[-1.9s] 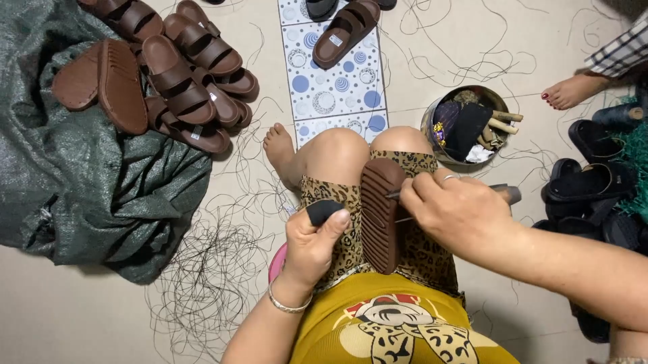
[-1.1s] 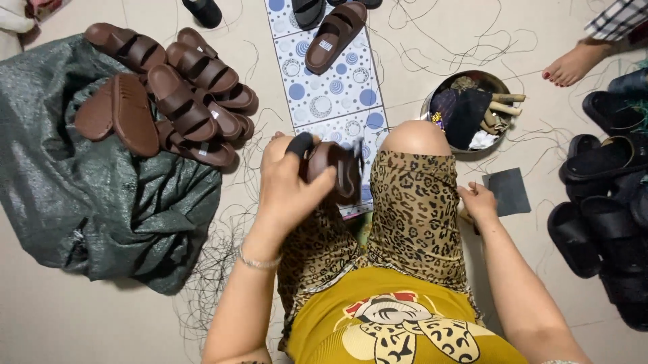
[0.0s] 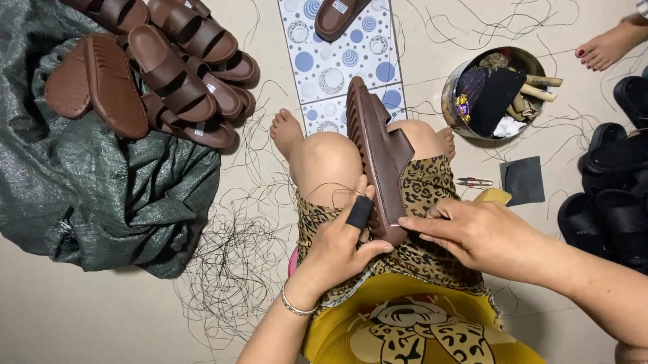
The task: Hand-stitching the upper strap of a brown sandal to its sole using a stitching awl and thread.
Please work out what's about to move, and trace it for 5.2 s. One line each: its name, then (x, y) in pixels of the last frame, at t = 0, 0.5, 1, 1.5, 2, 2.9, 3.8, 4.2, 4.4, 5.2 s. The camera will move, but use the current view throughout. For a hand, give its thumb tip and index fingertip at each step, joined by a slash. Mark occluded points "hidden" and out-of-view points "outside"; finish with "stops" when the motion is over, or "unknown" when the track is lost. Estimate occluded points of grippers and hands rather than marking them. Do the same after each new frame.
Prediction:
brown sandal being stitched: (379, 162) (381, 152) (389, 153) (391, 156) (391, 156) (391, 156) (391, 152) (392, 160) stops
wooden-handled stitching awl: (437, 220) (442, 216) (443, 215) (449, 219) (460, 220) (457, 217) (456, 219) (496, 225) (495, 243) hidden
dark stitching thread: (329, 189) (343, 191) (354, 197) (345, 227) hidden hidden (418, 213) (424, 220) (443, 231) hidden
left hand: (393, 247)/(369, 188) (404, 234)/(378, 196) (393, 239)/(383, 208) (333, 260)/(325, 203) (229, 227)/(237, 229) (260, 314)/(260, 327) (404, 244)/(416, 230) (299, 227)/(298, 206) (259, 228)/(247, 210) (173, 205)/(150, 221)
right hand: (430, 239)/(403, 221) (457, 235)/(417, 215) (419, 224)/(416, 212) (499, 244)/(475, 247) outside (411, 222)/(401, 199) (448, 229)/(423, 213) (480, 237)/(468, 226) (497, 228)/(507, 260) outside

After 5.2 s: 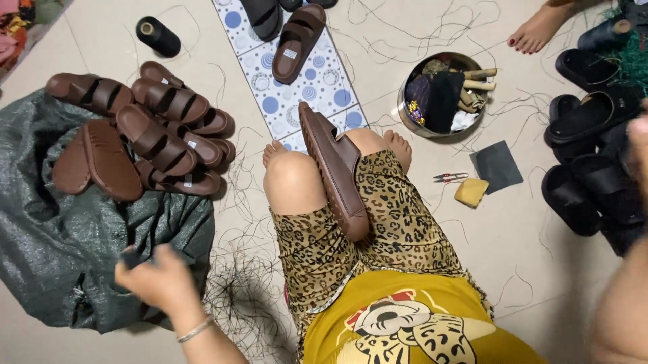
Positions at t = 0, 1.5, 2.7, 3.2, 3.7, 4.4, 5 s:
wooden-handled stitching awl: hidden (401, 228) (386, 226) (435, 223) (419, 232) (429, 248) (437, 260)
dark stitching thread: hidden hidden (334, 229) (359, 230) (370, 236) (375, 238) (378, 240)
left hand: (161, 249)/(143, 266) (364, 253)/(324, 197) (333, 247)/(331, 233) (332, 240)/(329, 220) (354, 263)/(345, 278) (338, 265)/(328, 286) (206, 204)/(209, 189)
right hand: (615, 123)/(613, 108) (401, 239)/(369, 226) (373, 231)/(365, 217) (441, 219)/(401, 212) (394, 241)/(401, 250) (492, 114)/(489, 117) (407, 279)/(402, 274)

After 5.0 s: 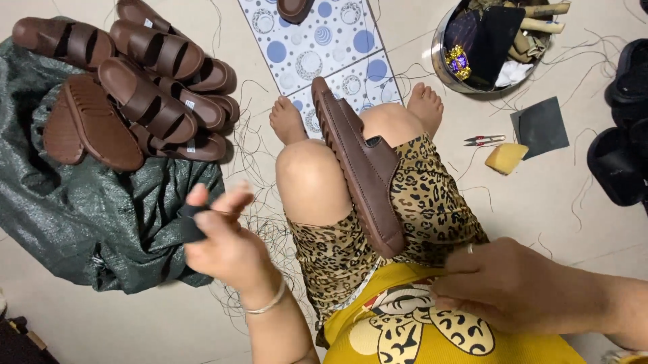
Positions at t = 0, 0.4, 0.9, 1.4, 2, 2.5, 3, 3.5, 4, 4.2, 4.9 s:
wooden-handled stitching awl: (474, 273) (452, 245) (431, 219) (429, 224) (405, 219) (492, 184) (429, 210) (419, 217) (402, 217) (399, 219) (448, 204)
dark stitching thread: (410, 261) hidden hidden hidden (357, 231) (382, 212) (374, 219) (366, 226) (357, 233) (354, 231) (397, 216)
left hand: (205, 213)/(207, 189) (210, 187)/(225, 190) (368, 258)/(339, 207) (391, 246)/(357, 202) (348, 254)/(356, 252) (329, 234)/(324, 220) (210, 233)/(198, 225) (373, 246)/(364, 258) (374, 275)/(369, 273) (351, 246)/(357, 253) (351, 235)/(343, 220)
right hand: (441, 305)/(435, 295) (429, 173)/(435, 206) (436, 237)/(394, 221) (441, 241)/(399, 221) (395, 229)/(382, 209) (476, 201)/(452, 177) (440, 221)/(395, 217) (427, 230)/(396, 219) (397, 227)/(380, 207) (395, 226)/(382, 212) (433, 217)/(431, 225)

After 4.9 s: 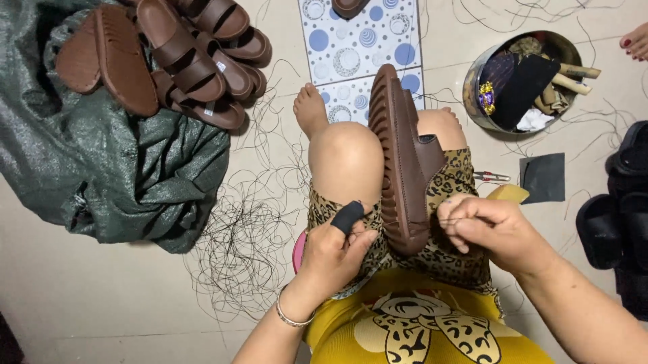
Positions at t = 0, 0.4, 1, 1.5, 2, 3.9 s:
wooden-handled stitching awl: (476, 220) (486, 204) (461, 220) (426, 219) (459, 220) (457, 228)
dark stitching thread: (423, 221) (431, 220) (407, 222) (385, 224) (413, 224) hidden
left hand: (373, 231)/(370, 214) (329, 223)/(332, 229) (400, 256)/(382, 195) (396, 243)/(377, 203) (395, 240)/(396, 233) (397, 274)/(372, 279)
right hand: (459, 229)/(454, 237) (475, 211)/(463, 192) (462, 239)/(424, 218) (420, 228)/(413, 208) (462, 235)/(441, 216) (436, 227)/(423, 192)

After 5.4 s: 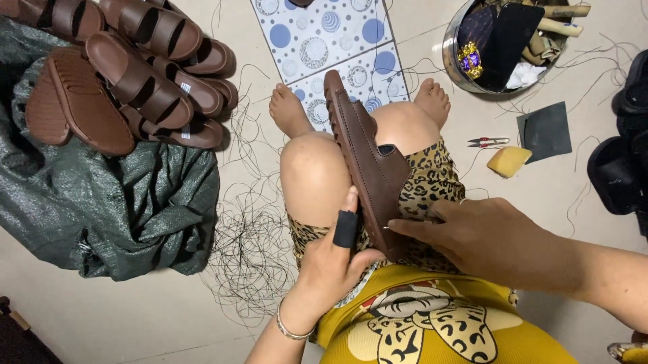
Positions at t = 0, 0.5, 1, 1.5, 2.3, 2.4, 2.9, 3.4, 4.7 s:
brown sandal being stitched: (366, 165) (365, 159) (375, 158) (371, 165) (371, 165) (371, 165) (371, 165) (371, 165) (392, 238)
wooden-handled stitching awl: (430, 221) (400, 223) (449, 215) (464, 267) (448, 245) (446, 242) (436, 227) (548, 120) hidden
dark stitching thread: hidden (363, 227) (396, 223) (397, 249) (392, 238) (392, 237) (389, 230) hidden (382, 306)
left hand: (384, 255)/(350, 197) (377, 241)/(350, 215) (367, 239)/(371, 234) (321, 239)/(311, 219) (300, 244)/(302, 225) (350, 249)/(354, 234) (386, 254)/(350, 259) (323, 277)/(330, 261) (391, 300)/(356, 270)
right hand: (446, 245)/(395, 222) (394, 229)/(384, 215) (472, 234)/(431, 217) (435, 272)/(440, 275) (558, 108)/(555, 99) (476, 171)/(464, 147) (421, 238)/(414, 251) (508, 113)/(501, 120) (439, 252)/(424, 237)

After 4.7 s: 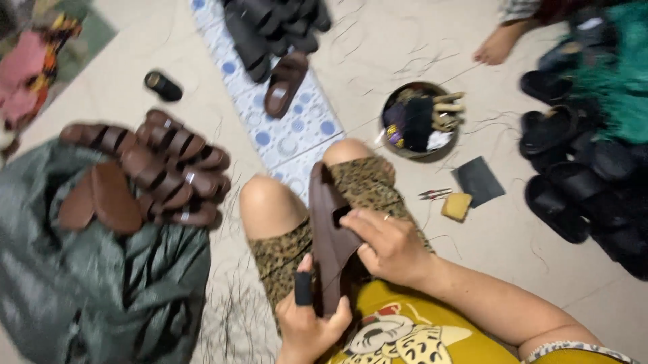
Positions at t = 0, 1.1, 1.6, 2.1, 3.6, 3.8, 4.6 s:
wooden-handled stitching awl: hidden hidden hidden (394, 279) (443, 253) (401, 260) hidden
dark stitching thread: (326, 288) hidden hidden hidden (381, 260) (343, 264) hidden
left hand: (340, 295)/(302, 259) (368, 291)/(331, 248) (282, 271)/(269, 255) (354, 302)/(331, 240) (322, 273)/(316, 255) (358, 293)/(327, 245) (333, 305)/(314, 296)
right hand: (366, 239)/(345, 221) (364, 268)/(349, 247) (416, 260)/(388, 236) (400, 302)/(368, 283) (434, 267)/(407, 254) (384, 271)/(389, 281) (515, 159)/(514, 162)

